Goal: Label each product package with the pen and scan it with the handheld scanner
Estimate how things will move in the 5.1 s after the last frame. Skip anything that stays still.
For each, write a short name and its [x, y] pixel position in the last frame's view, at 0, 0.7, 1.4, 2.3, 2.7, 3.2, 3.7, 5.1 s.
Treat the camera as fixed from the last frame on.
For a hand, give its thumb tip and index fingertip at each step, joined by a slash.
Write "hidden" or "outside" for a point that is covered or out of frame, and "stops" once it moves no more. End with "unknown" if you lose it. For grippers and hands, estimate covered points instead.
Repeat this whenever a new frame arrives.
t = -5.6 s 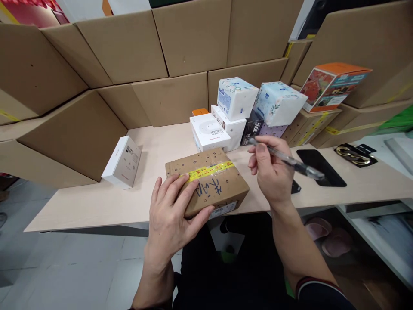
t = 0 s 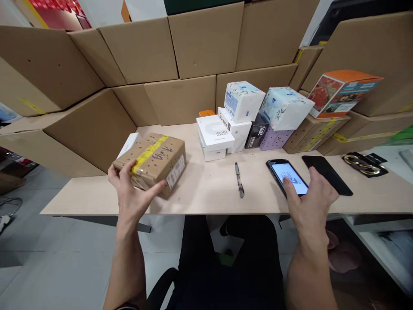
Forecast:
flat white power bank box: [214, 132] [213, 132] [205, 170] [212, 177] [207, 174] [207, 172] [207, 173] [208, 178]
right hand: [284, 180]/[307, 166] [227, 136]/[231, 143] [231, 168]/[231, 158] [235, 165]/[232, 163] [230, 174]/[229, 175] [240, 173]/[232, 174] [230, 176]/[230, 176] [243, 180]/[232, 178]

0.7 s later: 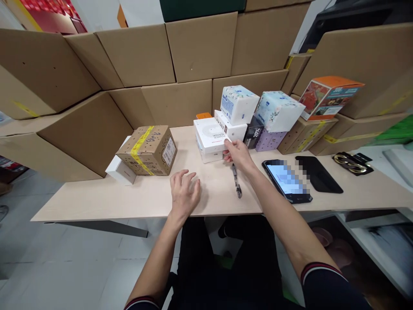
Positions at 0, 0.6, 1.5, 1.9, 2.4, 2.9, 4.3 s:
flat white power bank box: [211, 133] [203, 171] [210, 178] [205, 175] [205, 173] [205, 174] [207, 179]
left hand: [196, 181]/[195, 173] [175, 176]/[173, 166] [183, 180]/[180, 171] [180, 178]/[179, 172] [170, 177]/[176, 177] [182, 179]/[182, 176] [180, 181]/[178, 179]
right hand: [224, 138]/[229, 144] [229, 168]/[228, 159] [232, 166]/[230, 164] [228, 175]/[227, 175] [238, 174]/[230, 175] [228, 176]/[228, 176] [241, 180]/[230, 179]

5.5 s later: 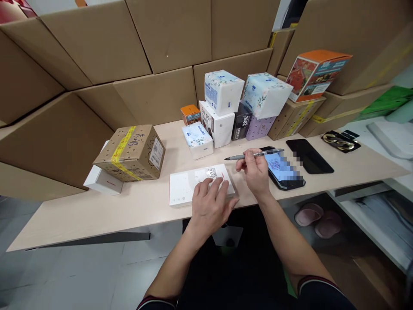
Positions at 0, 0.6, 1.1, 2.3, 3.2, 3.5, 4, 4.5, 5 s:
gel pen: [254, 154] [239, 160] [235, 161] [236, 148] [230, 165] stops
black handheld scanner: [282, 168] [282, 168] [282, 168] [282, 168] [272, 165] [262, 166] [228, 184] [231, 187] [230, 188]
left hand: [234, 198]/[228, 182] [232, 192]/[227, 178] [232, 191]/[226, 178] [231, 193]/[229, 180] [229, 210]/[239, 203] [231, 207]/[241, 198] [216, 188]/[229, 184] [218, 183]/[229, 181] [216, 183]/[228, 181]
right hand: [249, 151]/[245, 155] [225, 161]/[226, 164] [223, 163]/[224, 167] [229, 163]/[230, 161] [266, 175]/[285, 159] [257, 178]/[278, 158] [227, 200]/[244, 177] [230, 201]/[247, 180] [229, 201]/[246, 181]

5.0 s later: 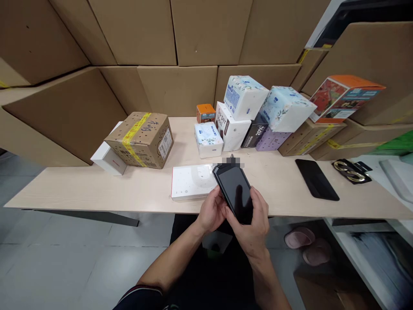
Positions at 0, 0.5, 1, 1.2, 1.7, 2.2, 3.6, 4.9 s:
black handheld scanner: [234, 192] [234, 192] [234, 191] [234, 191] [239, 189] [269, 176] [276, 180] [277, 180]
flat white power bank box: [200, 181] [200, 181] [200, 181] [200, 181] [200, 181] [200, 181] [205, 183] [132, 121]
left hand: [220, 185]/[232, 185] [220, 185]/[233, 184] [219, 183]/[234, 183] [220, 183]/[234, 185] [220, 183]/[238, 186] [219, 183]/[238, 183] [186, 201]/[193, 176] [230, 146]/[212, 135]
right hand: [229, 205]/[252, 189] [228, 205]/[252, 188] [228, 204]/[252, 187] [228, 205]/[253, 188] [233, 202]/[260, 186] [259, 187]/[286, 173] [278, 185]/[293, 178] [247, 193]/[248, 186]

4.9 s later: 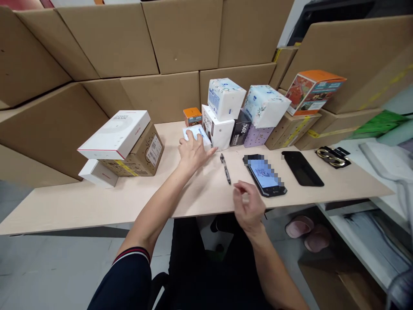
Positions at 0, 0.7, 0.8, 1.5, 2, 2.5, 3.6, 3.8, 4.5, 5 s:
gel pen: [225, 169] [225, 169] [225, 169] [225, 169] [225, 169] [225, 169] [225, 167] [225, 167] [249, 172] [252, 158]
white and blue floral tissue pack: [197, 139] [196, 179] [196, 180] [201, 177] [200, 177] [201, 181] [201, 180] [202, 180] [204, 178] [205, 178]
left hand: [217, 147]/[200, 138] [178, 194]/[174, 166] [159, 185]/[158, 170] [179, 191]/[175, 178] [179, 189]/[175, 175] [172, 187]/[176, 188] [176, 185]/[173, 181] [174, 185]/[173, 179] [189, 196]/[181, 177] [207, 191]/[208, 179]
right hand: [236, 191]/[237, 184] [230, 187]/[229, 181] [226, 186]/[223, 182] [227, 185]/[224, 173] [222, 190]/[221, 173] [224, 186]/[222, 181] [224, 171]/[230, 171] [222, 171]/[228, 173] [236, 169]/[234, 163] [238, 155]/[232, 154]

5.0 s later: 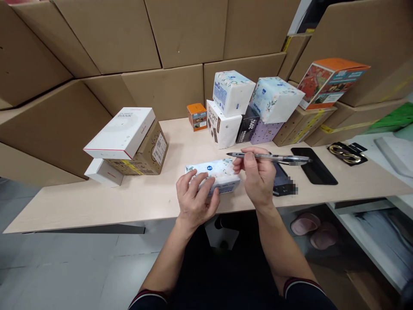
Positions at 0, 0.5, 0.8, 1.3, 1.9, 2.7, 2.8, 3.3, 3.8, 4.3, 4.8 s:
gel pen: [268, 158] [238, 156] [233, 154] [232, 154] [234, 154] [235, 169] [235, 178] [235, 178] hidden hidden hidden
black handheld scanner: [280, 179] [280, 179] [280, 179] [280, 179] [280, 179] [280, 179] [280, 179] [269, 170] [263, 186] [243, 196] [233, 196]
left hand: [214, 190]/[216, 179] [217, 185]/[215, 173] [217, 184]/[215, 172] [217, 185]/[215, 172] [219, 186]/[216, 172] [213, 182]/[214, 174] [211, 180]/[213, 172] [233, 211]/[242, 204] [236, 189]/[246, 178] [221, 182]/[232, 182] [216, 183]/[228, 183]
right hand: [248, 153]/[241, 152] [220, 160]/[219, 164] [219, 159]/[218, 164] [218, 159]/[217, 164] [218, 159]/[217, 165] [236, 171]/[227, 162] [239, 172]/[231, 160] [262, 179]/[281, 165] [253, 202]/[283, 180] [232, 207]/[261, 191] [227, 206]/[254, 190]

